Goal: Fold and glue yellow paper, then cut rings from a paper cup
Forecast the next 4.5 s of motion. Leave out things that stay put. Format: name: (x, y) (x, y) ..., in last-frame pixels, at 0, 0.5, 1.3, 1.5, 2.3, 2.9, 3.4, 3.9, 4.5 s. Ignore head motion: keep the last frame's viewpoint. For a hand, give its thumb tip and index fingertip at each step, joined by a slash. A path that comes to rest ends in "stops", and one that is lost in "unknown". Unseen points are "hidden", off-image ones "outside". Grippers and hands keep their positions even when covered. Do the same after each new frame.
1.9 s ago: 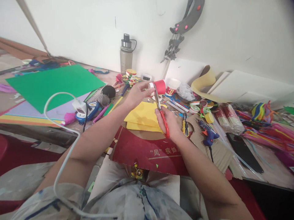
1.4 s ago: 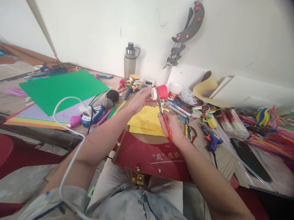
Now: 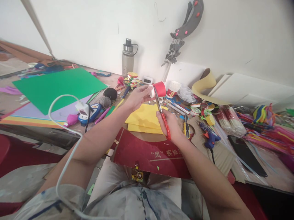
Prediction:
left hand: (156, 85)/(155, 89) (156, 88)/(157, 90) (156, 93)/(157, 89) (155, 93)/(157, 90) (155, 88)/(154, 92) (156, 90)/(156, 91) (155, 91)/(157, 90) (155, 94)/(157, 89) (157, 92)/(152, 92)

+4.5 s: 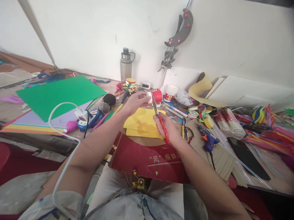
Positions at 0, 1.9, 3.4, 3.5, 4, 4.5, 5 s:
left hand: (153, 97)/(149, 97) (153, 98)/(152, 95) (151, 94)/(151, 98) (152, 95)/(151, 98) (151, 96)/(151, 94) (152, 98)/(153, 93) (151, 96)/(152, 95)

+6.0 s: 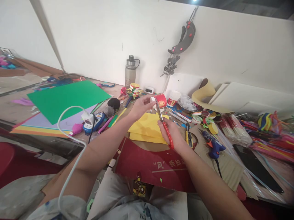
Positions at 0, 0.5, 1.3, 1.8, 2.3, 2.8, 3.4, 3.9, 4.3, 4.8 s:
red-handled scissors: (163, 122) (163, 122) (163, 121) (163, 121) (163, 121) (163, 122) (162, 122) (164, 124) (167, 117) (164, 116)
red paper cup: (160, 101) (161, 101) (161, 100) (161, 100) (161, 100) (162, 102) (162, 103) (187, 126) stops
white paper cup base: hidden hidden hidden hidden hidden hidden hidden (147, 98) (145, 98) (155, 101)
left hand: (158, 102)/(157, 99) (158, 105)/(156, 98) (157, 105)/(156, 97) (158, 106)/(157, 97) (157, 103)/(155, 96) (158, 105)/(155, 98) (158, 106)/(154, 97) (146, 94)/(149, 94) (144, 90)/(150, 96) (152, 92)/(158, 98)
right hand: (156, 120)/(161, 127) (155, 121)/(160, 127) (154, 120)/(159, 126) (154, 121)/(160, 127) (154, 121)/(159, 126) (156, 120)/(161, 127) (156, 121)/(161, 128) (158, 121)/(159, 127) (160, 115)/(160, 117) (162, 117)/(163, 115)

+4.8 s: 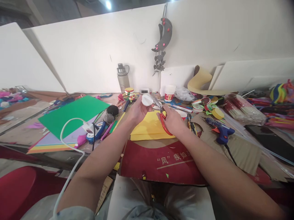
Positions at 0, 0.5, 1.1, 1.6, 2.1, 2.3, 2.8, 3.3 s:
red-handled scissors: (161, 112) (161, 112) (162, 113) (160, 113) (160, 114) (160, 114) (160, 113) (170, 109)
left hand: (143, 91)/(149, 96) (144, 90)/(151, 96) (143, 90)/(151, 97) (138, 88)/(147, 98) (138, 88)/(148, 100) (136, 88)/(147, 101) (136, 86)/(147, 100) (149, 98)/(148, 94)
right hand: (159, 113)/(161, 111) (161, 113)/(161, 107) (160, 113)/(162, 110) (159, 114)/(161, 112) (158, 114)/(161, 111) (158, 115)/(160, 112) (156, 113)/(158, 114) (160, 101)/(164, 110)

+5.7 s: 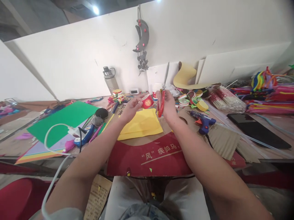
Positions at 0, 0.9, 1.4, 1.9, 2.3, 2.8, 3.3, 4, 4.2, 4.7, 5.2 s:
red-handled scissors: (163, 96) (153, 103) (148, 109) (147, 110) (147, 109) (147, 109) (148, 109) (148, 108) (148, 108) (150, 106) (151, 105)
red paper cup: (147, 101) (136, 101) (133, 99) (132, 99) (130, 100) (130, 98) (129, 98) (129, 98) (129, 98) (129, 97) (133, 97)
left hand: (144, 102)/(142, 105) (142, 109)/(136, 96) (141, 107)/(130, 92) (140, 107)/(130, 92) (138, 107)/(129, 93) (138, 107)/(129, 93) (136, 107)/(128, 93) (134, 106)/(130, 94) (132, 106)/(128, 92) (125, 96)/(130, 93) (130, 93)/(132, 95)
right hand: (153, 89)/(156, 95) (142, 103)/(148, 103) (145, 111)/(144, 108) (147, 112)/(146, 109) (147, 111)/(147, 108) (147, 111)/(147, 106) (148, 110)/(148, 106) (147, 110)/(149, 106) (148, 110)/(148, 106) (141, 105)/(147, 110) unknown

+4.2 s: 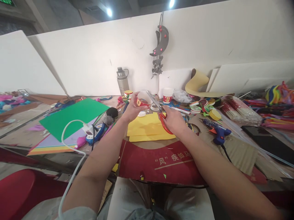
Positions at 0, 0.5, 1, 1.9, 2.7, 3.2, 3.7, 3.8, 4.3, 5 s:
red-handled scissors: (160, 111) (166, 109) (166, 109) (167, 107) (172, 107) (164, 113) (162, 118) stops
red paper cup: (144, 100) (144, 98) (148, 99) (146, 99) (157, 107) (142, 96) stops
left hand: (147, 108)/(143, 94) (143, 97)/(146, 95) (147, 95)/(146, 97) (144, 95)/(142, 99) (160, 108)/(154, 113) (139, 96)/(139, 99) (145, 95)/(141, 100) (145, 95)/(141, 101) (142, 95)/(140, 99) (140, 96)/(142, 99)
right hand: (161, 114)/(161, 109) (157, 107)/(161, 113) unknown

